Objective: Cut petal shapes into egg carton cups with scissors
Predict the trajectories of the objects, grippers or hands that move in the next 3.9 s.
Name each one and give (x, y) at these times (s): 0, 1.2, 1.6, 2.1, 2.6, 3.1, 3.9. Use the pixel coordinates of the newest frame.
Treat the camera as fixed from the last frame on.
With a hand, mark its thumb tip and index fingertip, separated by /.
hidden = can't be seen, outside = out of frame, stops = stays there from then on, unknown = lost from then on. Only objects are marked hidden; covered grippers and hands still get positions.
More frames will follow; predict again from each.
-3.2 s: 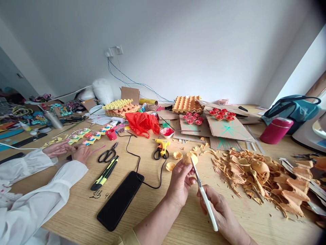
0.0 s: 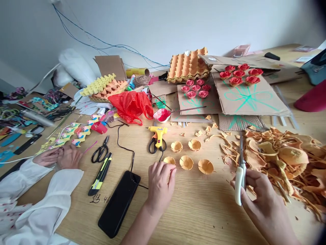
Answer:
white-handled scissors: (241, 170) (238, 171) (236, 175) (229, 190) (221, 189) (226, 200) (239, 190)
orange egg carton cup: (170, 162) (214, 181) (224, 198) (208, 180) (202, 176) (203, 189) (208, 185)
left hand: (175, 171)/(177, 172) (209, 181)/(204, 177) (228, 198)/(220, 192) (210, 181)/(206, 177) (206, 177)/(201, 175) (201, 182)/(206, 173) (213, 186)/(213, 179)
right hand: (234, 185)/(239, 176) (229, 187)/(231, 176) (229, 193)/(231, 183) (231, 198)/(232, 192) (224, 199)/(226, 189) (226, 211)/(229, 216) (237, 200)/(234, 203)

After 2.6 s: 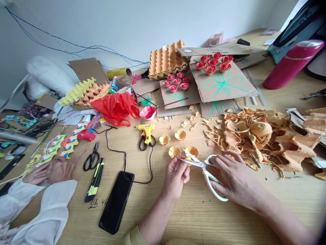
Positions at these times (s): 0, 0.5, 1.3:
white-handled scissors: (206, 169) (208, 177) (217, 166)
orange egg carton cup: (187, 161) (190, 172) (193, 168)
left hand: (189, 161)/(186, 161) (185, 166)/(191, 158) (196, 167)/(196, 162)
right hand: (208, 177)/(209, 168) (208, 186)/(211, 190) (215, 174)/(215, 178)

